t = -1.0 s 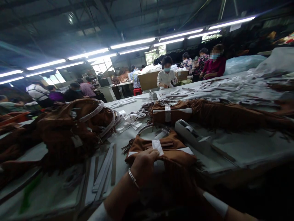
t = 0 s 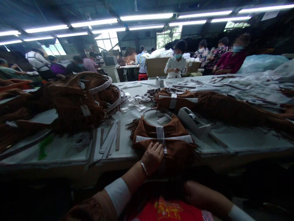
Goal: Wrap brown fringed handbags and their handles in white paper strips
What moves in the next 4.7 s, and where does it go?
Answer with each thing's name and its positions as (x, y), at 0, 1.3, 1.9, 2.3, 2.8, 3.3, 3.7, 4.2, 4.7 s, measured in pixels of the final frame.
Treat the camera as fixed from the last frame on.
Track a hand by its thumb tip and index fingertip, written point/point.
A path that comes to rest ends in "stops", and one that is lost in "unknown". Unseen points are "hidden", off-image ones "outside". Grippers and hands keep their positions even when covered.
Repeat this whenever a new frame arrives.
brown fringed handbag: (163, 141) (164, 135) stops
white paper wrapping strip: (161, 136) (162, 131) (160, 128) (160, 129) (160, 131) (160, 130) (161, 130) (162, 132) (162, 132)
left hand: (162, 155)/(164, 150) (163, 149)/(166, 144) (162, 146)/(165, 144) (160, 145)/(163, 143) (159, 146)/(161, 148) (161, 148)/(165, 143) (161, 149)/(165, 146) (152, 150)/(157, 146) (159, 157)/(163, 146)
right hand: (183, 198)/(183, 200) (170, 151)/(164, 144) (162, 142)/(158, 140) (166, 144)/(162, 142) (164, 143)/(164, 145) (164, 150)/(164, 150) (161, 143)/(162, 145) (165, 151)/(163, 150) (164, 151)/(163, 152)

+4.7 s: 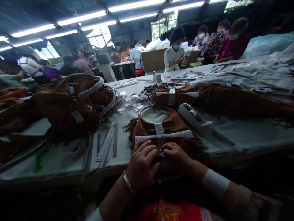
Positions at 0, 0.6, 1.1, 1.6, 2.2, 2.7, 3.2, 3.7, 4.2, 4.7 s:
left hand: (158, 166)/(161, 153) (164, 160)/(165, 160) (162, 163)/(165, 162) (163, 157)/(164, 159) (164, 156)/(163, 160) (161, 153)/(162, 156) (166, 158)/(168, 155) (166, 160)/(169, 154) (168, 163)/(169, 154) (166, 161)/(167, 152)
right hand: (164, 156)/(162, 157) (170, 157)/(166, 160) (173, 159)/(171, 161) (168, 155)/(167, 156) (170, 162)/(167, 160) (167, 150)/(169, 154) (166, 149)/(169, 151) (169, 148)/(170, 151) (158, 125)/(160, 126) (154, 124)/(157, 125)

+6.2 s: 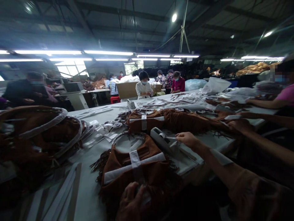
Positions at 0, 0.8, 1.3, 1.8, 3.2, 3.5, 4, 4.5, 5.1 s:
brown fringed handbag: (137, 169) (138, 171) (136, 173) (136, 171) (137, 178) (137, 177) (136, 173) stops
white paper wrapping strip: (137, 167) (136, 167) (133, 162) (135, 167) (137, 176) (138, 176) (136, 171) stops
piece of clear tape: hidden (144, 184) (136, 187) hidden hidden hidden hidden hidden hidden
left hand: (143, 200)/(144, 186) (145, 203)/(145, 189) (140, 197)/(143, 188) (143, 203)/(144, 190) (124, 175)/(121, 179) (124, 174)/(122, 179) (124, 156)/(123, 158) stops

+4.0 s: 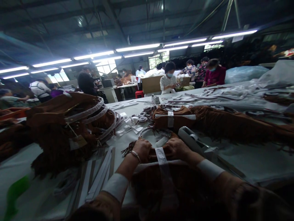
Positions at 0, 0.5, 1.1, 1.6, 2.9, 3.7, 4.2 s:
brown fringed handbag: (163, 168) (163, 167) (162, 168) (163, 169) (164, 172) (161, 194) (160, 198)
white paper wrapping strip: (164, 167) (164, 168) (164, 169) (163, 168) (162, 164) (160, 185) (160, 191)
left hand: (151, 149)/(150, 151) (153, 149)/(150, 150) (152, 148)/(148, 149) (159, 160)/(157, 151) (138, 164)/(141, 168) (134, 196)/(132, 189) (132, 205)/(128, 200)
right hand: (167, 146)/(168, 148) (164, 148)/(166, 149) (163, 147)/(166, 148) (159, 161)/(161, 151) (188, 165)/(186, 168) (189, 191)/(185, 177) (190, 195)/(186, 176)

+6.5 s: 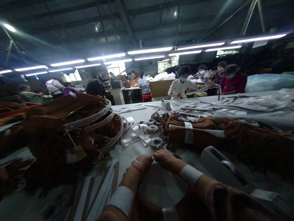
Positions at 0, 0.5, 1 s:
brown fringed handbag: (168, 210) (168, 209) (172, 215)
coiled strap wrapped in white paper: (156, 142) (157, 144) (161, 164)
right hand: (159, 161)/(156, 159) (162, 149)/(160, 147) (163, 157)/(159, 154)

